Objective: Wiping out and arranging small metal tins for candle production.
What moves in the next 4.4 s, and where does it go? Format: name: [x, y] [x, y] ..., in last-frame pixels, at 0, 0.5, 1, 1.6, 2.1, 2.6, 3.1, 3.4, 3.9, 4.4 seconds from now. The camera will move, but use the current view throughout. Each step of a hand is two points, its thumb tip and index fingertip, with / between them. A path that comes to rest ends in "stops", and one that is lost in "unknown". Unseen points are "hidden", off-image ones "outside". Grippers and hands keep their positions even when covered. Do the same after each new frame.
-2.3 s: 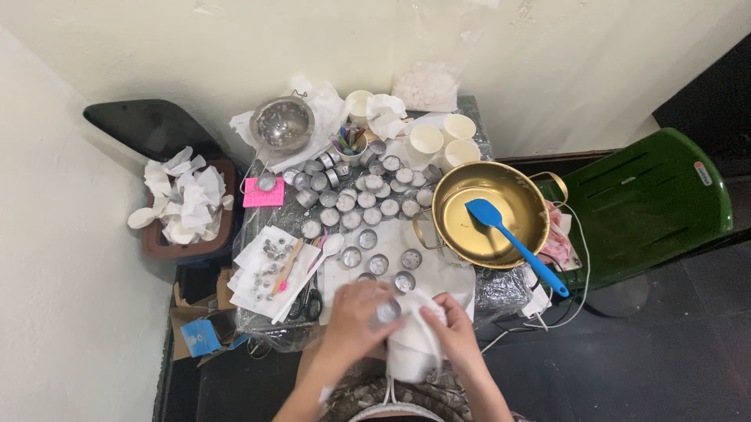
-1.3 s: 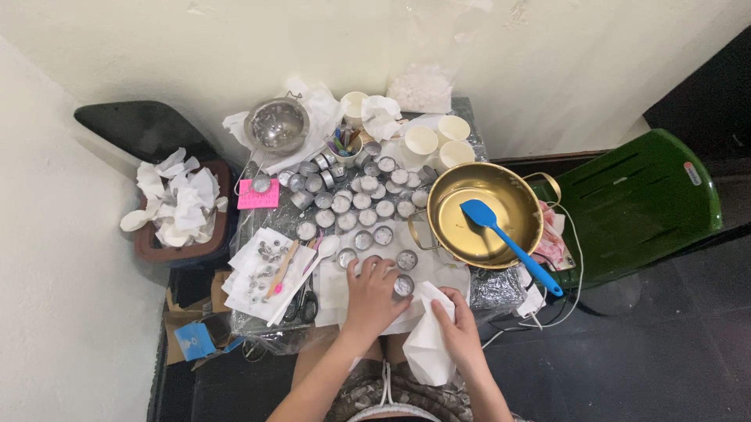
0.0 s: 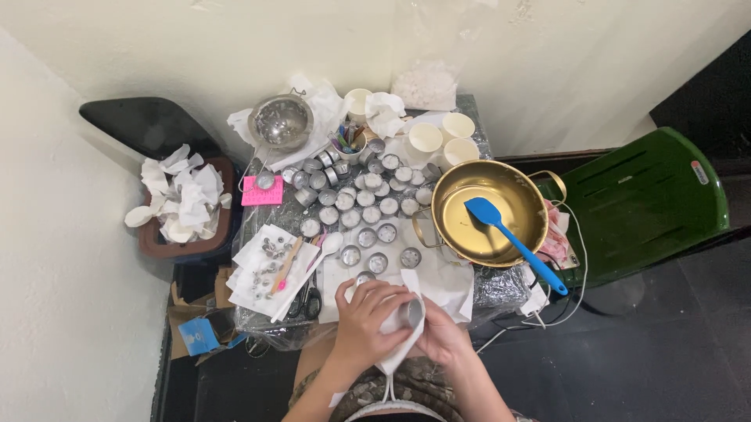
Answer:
white paper towel: [401, 328] [414, 338] [409, 331] [411, 352] [409, 303] [424, 343] [417, 327] [426, 331] [430, 329] [429, 325]
small metal tin: [411, 312] [404, 315] [401, 329] [398, 305] [396, 288] [393, 278] stops
small metal tin: [410, 258] [410, 258] [410, 258] [410, 258] [413, 258] [412, 285] [398, 291] [394, 290] [402, 292] [402, 292]
left hand: [412, 328]/[409, 296] [407, 331]/[401, 297] [402, 343]/[400, 317] [400, 334]/[401, 308] [400, 302]/[388, 274] [399, 306]/[395, 272] [396, 297]/[396, 275] [393, 296]/[386, 281] [403, 306]/[391, 285] [403, 303]/[390, 287]
right hand: [421, 296]/[406, 292] [419, 306]/[408, 304] [413, 323]/[406, 294] [406, 323]/[407, 297] [415, 277]/[417, 263] [429, 297]/[421, 290] [433, 305]/[438, 279] [424, 306]/[431, 282] [418, 300]/[420, 287] [422, 297]/[425, 290]

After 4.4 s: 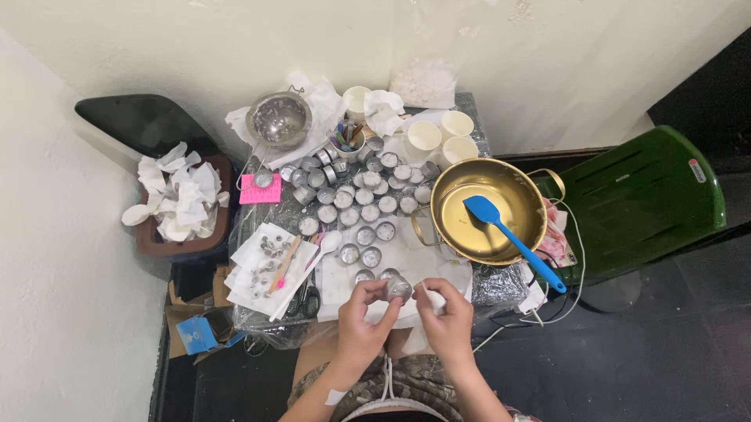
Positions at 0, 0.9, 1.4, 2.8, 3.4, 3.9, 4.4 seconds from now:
white paper towel: [425, 322] [504, 254] [431, 310] [488, 249] [435, 312] [446, 295] [497, 236]
small metal tin: [398, 290] [391, 283] [392, 291] [385, 281] [391, 293] [398, 295] [392, 289]
left hand: [399, 301]/[386, 285] [390, 293]/[385, 267] [401, 301]/[396, 284] [390, 290]/[387, 286] [401, 301]/[394, 294] [406, 306]/[391, 305] [399, 302]/[388, 300]
right hand: [419, 295]/[421, 288] [497, 237]/[506, 217] [410, 297]/[410, 282] [492, 245]/[487, 219] [409, 296]/[409, 282] [434, 276]/[437, 269] [489, 236]/[496, 226]

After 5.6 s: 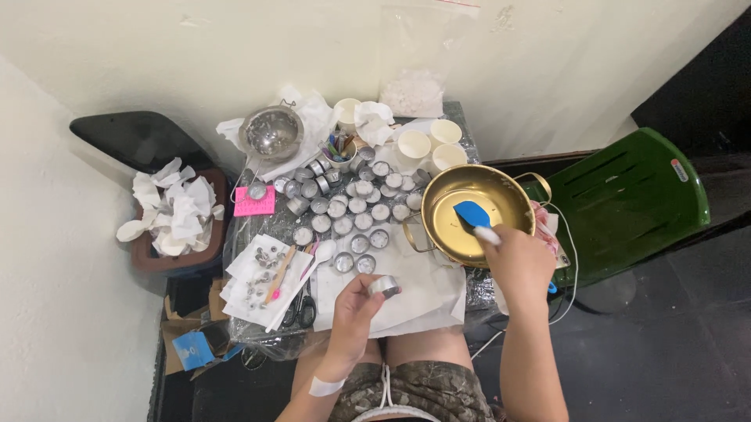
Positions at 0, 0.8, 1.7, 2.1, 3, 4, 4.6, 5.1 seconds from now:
white paper towel: [488, 238] [420, 311] [412, 361] [428, 344] [426, 318] [410, 300] [420, 306] [429, 311]
small metal tin: [379, 238] [379, 238] [379, 238] [379, 238] [379, 238] [379, 238] [391, 253] [395, 256]
small metal tin: [383, 287] [385, 289] [401, 314] [398, 309] [399, 267] [399, 269] [399, 276] [399, 276]
left hand: [382, 295]/[385, 283] [383, 306]/[382, 302] [409, 331]/[402, 298] [405, 326]/[402, 294] [409, 279]/[393, 242] [362, 263]/[365, 256] [364, 256]/[368, 238] [390, 254]/[383, 249]
right hand: [487, 238]/[492, 231] [438, 287]/[434, 267] [418, 304]/[396, 304] [417, 302]/[414, 307] [429, 299]/[425, 303] [407, 276]/[409, 273] [399, 275]/[396, 260] [429, 291]/[423, 282]

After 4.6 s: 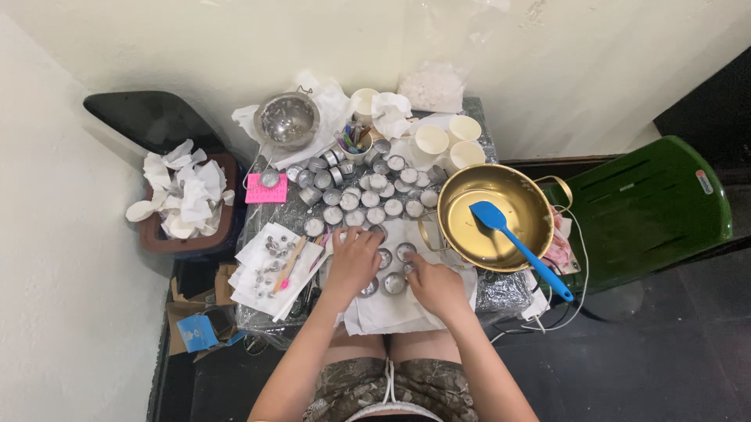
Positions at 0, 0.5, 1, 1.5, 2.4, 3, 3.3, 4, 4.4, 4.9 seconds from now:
white paper towel: [431, 306] [441, 312] [444, 321] [434, 319] [424, 297] [442, 311] hidden hidden hidden [428, 332]
small metal tin: [406, 252] [407, 254] [407, 254] [401, 255] [382, 262] [387, 267] stops
small metal tin: [378, 233] hidden hidden hidden hidden [431, 276] [428, 261] [411, 252] stops
small metal tin: [383, 258] hidden hidden hidden [380, 241] [387, 246] [374, 237] [400, 265] [389, 269] [402, 269]
left hand: [376, 253]/[381, 235] [402, 252]/[395, 247] [401, 250]/[402, 242] [396, 250]/[395, 244] [380, 251]/[378, 241] [385, 239]/[384, 235] [368, 233]/[366, 230] [398, 259]/[397, 255] [402, 264]/[396, 244] [403, 266]/[409, 259]
right hand: [411, 274]/[408, 259] [442, 292]/[435, 283] [440, 295]/[432, 287] [430, 291]/[424, 275] [423, 272]/[425, 258] [433, 291]/[441, 271] [426, 273]/[429, 268] [408, 269]/[416, 273] [408, 269]/[415, 275] [405, 277]/[406, 270]

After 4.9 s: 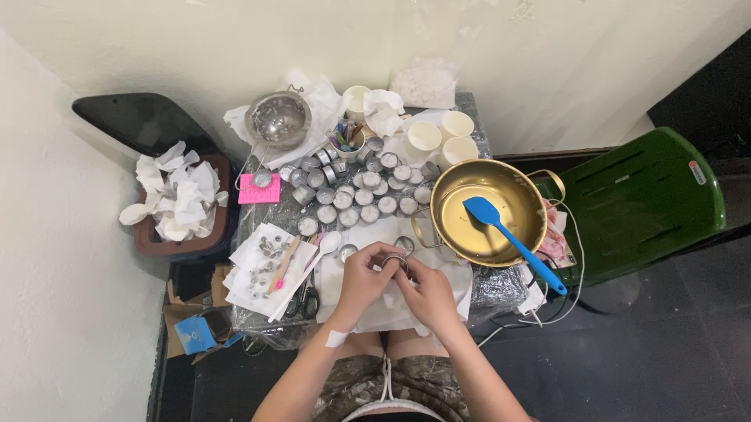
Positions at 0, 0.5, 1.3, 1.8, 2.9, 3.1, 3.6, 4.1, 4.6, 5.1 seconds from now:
white paper towel: [421, 325] [421, 309] [421, 282] [433, 295] hidden hidden [413, 295] [413, 314] [322, 284] [273, 198]
small metal tin: [394, 263] [400, 267] [402, 274] [369, 239] stops
white plastic spoon: [309, 270] [309, 270] [309, 270] [309, 270] [309, 270] [309, 270] [309, 270] [309, 270] [309, 270] [293, 279]
left hand: [395, 260]/[401, 252] [396, 267]/[406, 253] [401, 281]/[408, 257] [363, 235]/[360, 228] [372, 254]/[370, 242] [366, 251]/[364, 238] [354, 261]/[361, 249] [368, 269]/[377, 257] [315, 283]/[309, 264] [287, 209]/[262, 184]
right hand: [397, 270]/[398, 264] [399, 275]/[405, 272] [412, 275]/[417, 265] [418, 277]/[422, 268] [407, 278]/[404, 265] [410, 261]/[403, 242] [414, 265]/[403, 249] [407, 276]/[398, 262] [351, 278]/[345, 258] [315, 266]/[311, 262]

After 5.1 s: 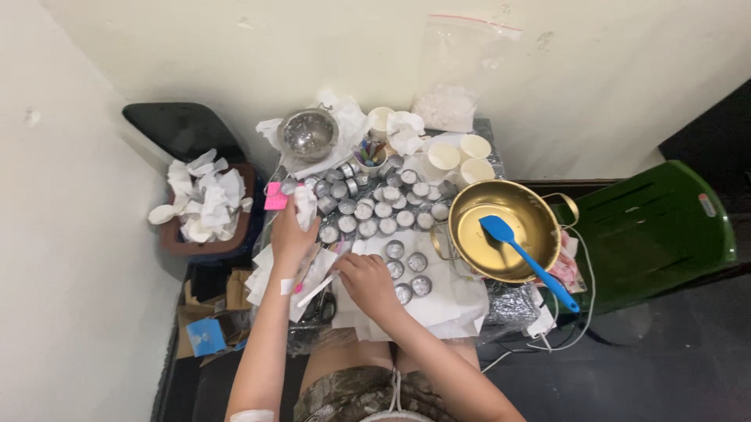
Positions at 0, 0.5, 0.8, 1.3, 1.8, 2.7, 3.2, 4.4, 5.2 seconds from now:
white plastic spoon: [325, 284] [441, 290] [524, 326] [541, 286] [524, 279] [541, 276] [526, 278] stops
blue silicone spatula: [527, 259] [527, 259] [527, 259] [527, 259] [527, 259] [527, 259] [523, 260] [607, 262] [614, 290]
left hand: [316, 217]/[294, 192] [310, 223]/[290, 206] [321, 228]/[297, 204] [394, 321]/[389, 302] [381, 312]/[378, 297] [436, 237]/[427, 241] [436, 244]/[435, 255] [440, 245]/[442, 257] [440, 244]/[445, 255]
right hand: [341, 274]/[338, 270] [455, 293]/[434, 288] [539, 334]/[536, 324] [555, 307]/[562, 304] [541, 301]/[546, 298] [566, 288]/[570, 285] [611, 290]/[606, 276] [647, 301]/[652, 293] [656, 334]/[658, 332]

